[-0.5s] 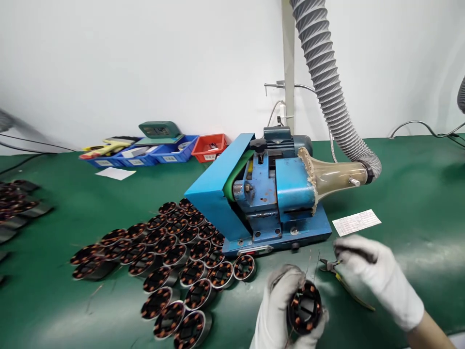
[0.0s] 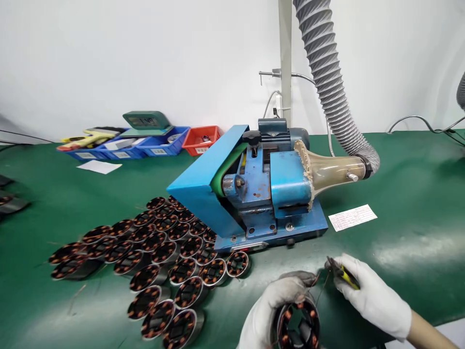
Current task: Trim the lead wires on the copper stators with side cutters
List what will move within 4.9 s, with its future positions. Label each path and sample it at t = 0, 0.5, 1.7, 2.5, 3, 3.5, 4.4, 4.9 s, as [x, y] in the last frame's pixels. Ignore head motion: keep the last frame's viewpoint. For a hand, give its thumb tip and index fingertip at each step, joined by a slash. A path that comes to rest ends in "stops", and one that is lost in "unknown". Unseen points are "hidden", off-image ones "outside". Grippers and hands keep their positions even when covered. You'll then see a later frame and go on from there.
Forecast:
copper-wound stator: [297, 325] [295, 341] [286, 302] [282, 334] hidden hidden [293, 227] [296, 254]
yellow-handled side cutters: [342, 273] [352, 302] [339, 286] [337, 271] [323, 305] [333, 280] [343, 246] [343, 246]
right hand: [341, 279]/[331, 270] [348, 316]/[334, 297] [317, 305]/[313, 277] [320, 269]/[318, 275] [310, 310]/[302, 306] [321, 282]/[323, 289] [289, 234]/[295, 216] [298, 242]/[293, 232]

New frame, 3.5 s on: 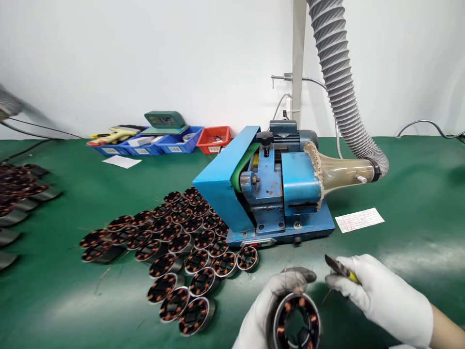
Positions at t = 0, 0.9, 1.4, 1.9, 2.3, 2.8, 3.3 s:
copper-wound stator: hidden [302, 225] [305, 250] [303, 235] [301, 224] [304, 220] [310, 292]
yellow-handled side cutters: [344, 271] [333, 276] stops
right hand: [328, 278]/[330, 286] [298, 230]/[303, 214] [308, 237]/[303, 228] [345, 224]/[334, 229] [295, 228]/[301, 213] [298, 228]/[300, 218] [340, 235]/[338, 231]

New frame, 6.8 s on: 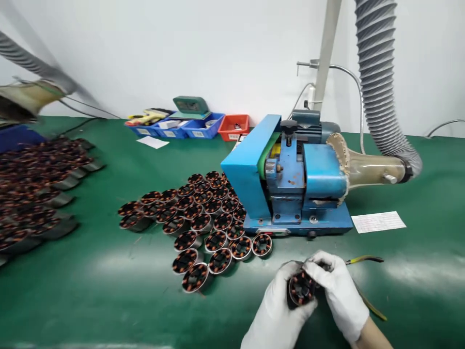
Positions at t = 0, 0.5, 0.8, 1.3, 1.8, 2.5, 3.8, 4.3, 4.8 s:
copper-wound stator: [302, 289] [321, 230] [324, 212] [328, 258] [329, 257] [330, 262] [343, 291] [333, 288] [325, 301]
yellow-handled side cutters: [361, 277] [361, 277] [361, 277] [361, 277] [361, 277] [361, 277] [361, 277] [361, 277] [351, 274]
left hand: [307, 301]/[302, 268] [326, 233]/[310, 219] [330, 217]/[316, 206] [333, 271]/[320, 235] [309, 269]/[326, 238] [322, 270]/[326, 242] [348, 295]/[338, 256] [337, 307]/[331, 256] [337, 299]/[335, 272]
right hand: [303, 261]/[310, 270] [309, 238]/[318, 217] [316, 210]/[317, 204] [334, 259]/[331, 242] [351, 268]/[349, 223] [341, 275]/[341, 256] [390, 228]/[375, 223] [365, 228]/[357, 222] [357, 277]/[344, 270]

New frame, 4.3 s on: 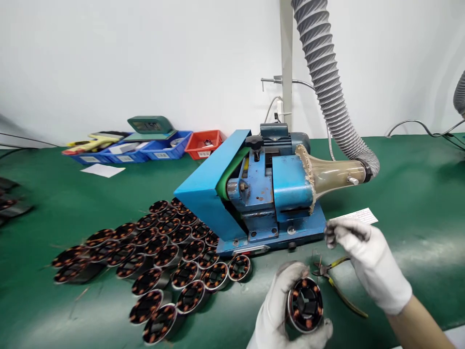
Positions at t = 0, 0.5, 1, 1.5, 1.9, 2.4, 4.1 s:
copper-wound stator: [304, 305] [299, 321] [295, 337] [293, 342] [298, 316] [296, 309] [289, 332]
yellow-handled side cutters: [333, 279] [333, 280] [344, 293] [350, 260] [336, 296] [342, 291] [341, 275]
left hand: [314, 323]/[303, 271] [312, 314]/[309, 285] [297, 303]/[319, 299] [302, 295]/[315, 297] [319, 326]/[299, 278] [317, 331]/[302, 273] outside/[295, 283]
right hand: [331, 237]/[325, 231] [339, 283]/[328, 277] [338, 312]/[352, 319] [337, 281]/[357, 299] [320, 318]/[308, 312] [306, 305]/[306, 303] [332, 280]/[336, 289]

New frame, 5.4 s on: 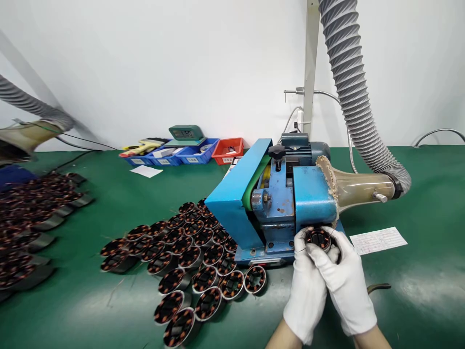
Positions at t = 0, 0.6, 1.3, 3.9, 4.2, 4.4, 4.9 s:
copper-wound stator: [318, 242] [324, 308] [320, 254] [29, 294] stops
copper-wound stator: [180, 328] [180, 328] [180, 328] [180, 328] outside [271, 342] outside
right hand: [310, 245]/[317, 232] [338, 304]/[328, 288] [310, 262]/[318, 240] unknown

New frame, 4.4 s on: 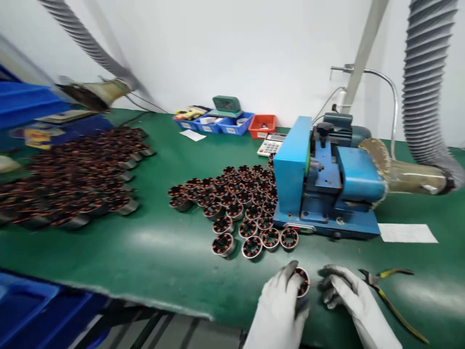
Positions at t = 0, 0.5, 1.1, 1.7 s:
copper-wound stator: [299, 283] [353, 297] [353, 219] [359, 242]
left hand: [292, 297]/[299, 276] [355, 303]/[346, 275] [344, 213]/[348, 208] [351, 234]/[348, 223]
right hand: [330, 276]/[324, 272] [369, 260]/[370, 273] [344, 216]/[349, 206] [348, 236]/[352, 223]

